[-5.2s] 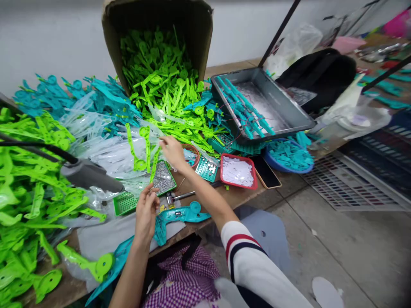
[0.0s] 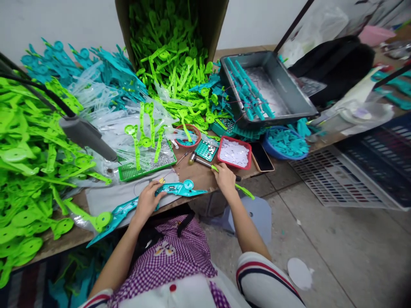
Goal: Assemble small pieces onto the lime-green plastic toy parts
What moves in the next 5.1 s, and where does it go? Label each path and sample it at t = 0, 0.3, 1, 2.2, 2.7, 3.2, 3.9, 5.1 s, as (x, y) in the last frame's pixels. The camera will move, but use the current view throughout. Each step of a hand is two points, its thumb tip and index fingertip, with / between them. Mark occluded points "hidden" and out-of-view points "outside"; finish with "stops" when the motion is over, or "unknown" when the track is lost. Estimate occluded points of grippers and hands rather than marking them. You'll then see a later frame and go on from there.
lime-green toy arm with round end: (232, 182) (222, 179) (198, 169) (178, 174) (176, 174) (179, 173) stops
long curved teal toy body: (149, 198) (147, 198) (136, 200) (136, 206) (139, 204) (140, 203) (138, 204) (140, 208)
left hand: (165, 189)/(164, 184) (162, 191)/(161, 185) (124, 164)/(120, 154) (157, 202)/(160, 191) (133, 201)/(136, 197) (136, 196)/(130, 189) (165, 190)/(167, 189) (189, 184)/(183, 172)

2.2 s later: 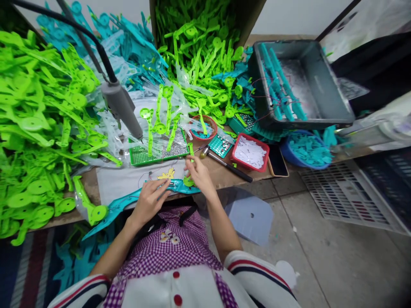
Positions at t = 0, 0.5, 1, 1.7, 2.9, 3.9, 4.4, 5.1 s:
left hand: (168, 192)/(172, 182) (146, 188)/(148, 184) (148, 183)/(143, 175) (178, 182)/(179, 181) (200, 178)/(194, 166) (198, 168)/(195, 158) (197, 173)/(196, 161) (196, 173)/(197, 161)
right hand: (186, 161)/(185, 160) (176, 161)/(176, 165) (185, 188)/(186, 193) (187, 180)/(185, 181) (204, 161)/(203, 163) (199, 156)/(197, 160) (200, 158)/(198, 162) (199, 160)/(196, 160)

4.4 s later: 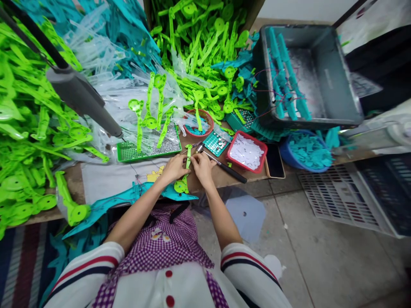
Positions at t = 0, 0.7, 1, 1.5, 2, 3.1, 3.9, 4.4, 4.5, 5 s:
left hand: (189, 170)/(188, 157) (187, 170)/(189, 158) (187, 170)/(189, 159) (188, 164)/(192, 161) (187, 169)/(190, 166) (183, 170)/(186, 171) (185, 171)/(185, 174) (187, 173)/(185, 172) (187, 173)/(185, 173) (186, 174)/(182, 174)

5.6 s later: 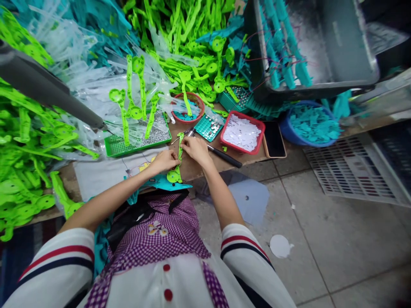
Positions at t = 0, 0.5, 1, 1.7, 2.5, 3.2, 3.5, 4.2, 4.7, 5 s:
left hand: (179, 162)/(176, 162) (179, 162)/(177, 161) (178, 162)/(180, 161) (178, 162)/(178, 162) (177, 162)/(179, 162) (177, 162)/(179, 163) (176, 162)/(178, 162) (173, 167)/(174, 168) (172, 170)/(176, 169) (175, 171)/(177, 173)
right hand: (181, 145)/(180, 145) (186, 151)/(183, 150) (183, 155)/(180, 154) (182, 151)/(180, 149) (180, 151)/(178, 151) (179, 153)/(178, 153) (178, 153)/(174, 152) (175, 158)/(173, 155) stops

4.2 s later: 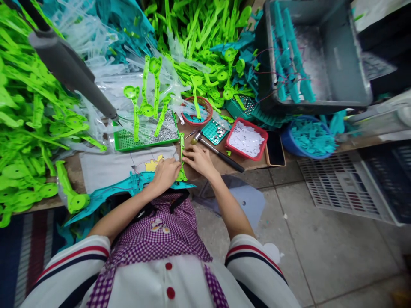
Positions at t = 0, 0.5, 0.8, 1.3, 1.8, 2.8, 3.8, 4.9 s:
left hand: (179, 166)/(179, 167) (178, 168)/(181, 169) (181, 170)/(182, 173) (170, 174)/(178, 172) (175, 166)/(180, 168) (177, 177)/(179, 177) (175, 180)/(179, 181) (173, 177)/(177, 177)

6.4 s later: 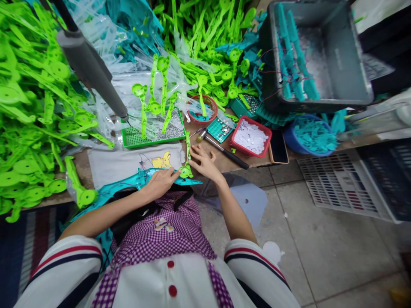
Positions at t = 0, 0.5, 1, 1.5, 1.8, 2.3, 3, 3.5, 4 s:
left hand: (171, 177)/(179, 171) (172, 177)/(180, 171) (167, 179)/(174, 175) (168, 176)/(173, 178) (170, 174)/(174, 175) (164, 172)/(169, 176) (162, 166)/(170, 173) (164, 175)/(169, 173) (159, 181)/(168, 177)
right hand: (188, 160)/(186, 151) (188, 172)/(183, 166) (186, 171)/(183, 167) (187, 171)/(183, 166) (177, 181)/(173, 173) (177, 182)/(171, 175) (178, 183)/(174, 175) (169, 128)/(165, 126) (171, 115)/(174, 110)

